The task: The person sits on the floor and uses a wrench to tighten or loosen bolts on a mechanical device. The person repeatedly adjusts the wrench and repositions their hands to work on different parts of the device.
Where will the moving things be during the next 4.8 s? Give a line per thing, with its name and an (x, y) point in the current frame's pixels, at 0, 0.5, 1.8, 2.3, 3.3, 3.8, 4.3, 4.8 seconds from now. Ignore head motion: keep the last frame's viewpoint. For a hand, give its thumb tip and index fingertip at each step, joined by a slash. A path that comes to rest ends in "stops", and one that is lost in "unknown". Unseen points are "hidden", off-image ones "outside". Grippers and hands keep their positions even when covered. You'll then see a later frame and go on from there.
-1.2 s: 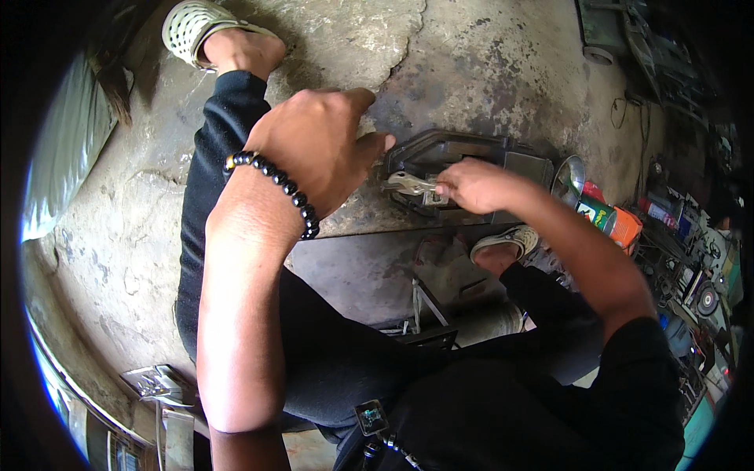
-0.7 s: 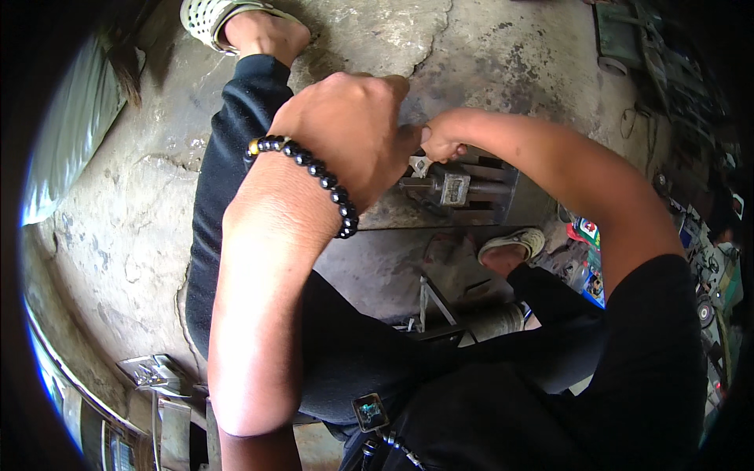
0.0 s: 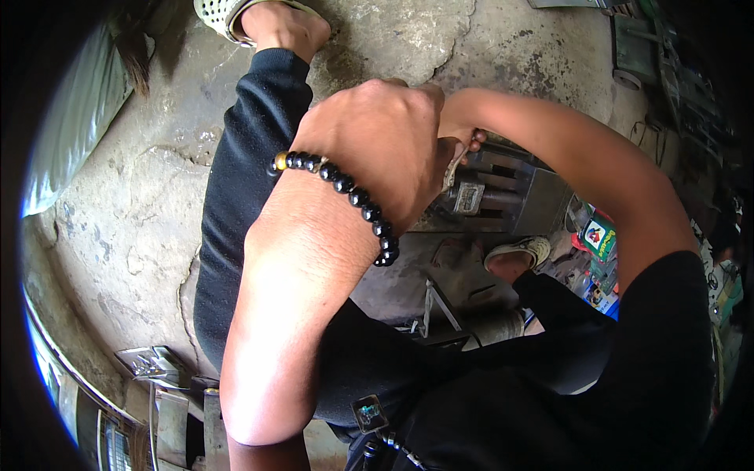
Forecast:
silver adjustable wrench: (452, 167) (443, 193) (427, 205) (407, 248) (414, 258) (440, 273) stops
left hand: (436, 142)/(416, 104) (448, 150)/(426, 108) (433, 168)/(422, 127) (437, 181)/(421, 142) (578, 305)/(588, 267) (608, 304)/(616, 258) (586, 263)/(584, 212) (590, 279)/(596, 228)
right hand: (454, 159)/(467, 160) (454, 172)/(461, 182) (418, 211)/(422, 217) (400, 241)/(402, 239) (411, 265)/(409, 258) (531, 238)/(526, 233) (556, 223)/(560, 214) (564, 224)/(564, 222)

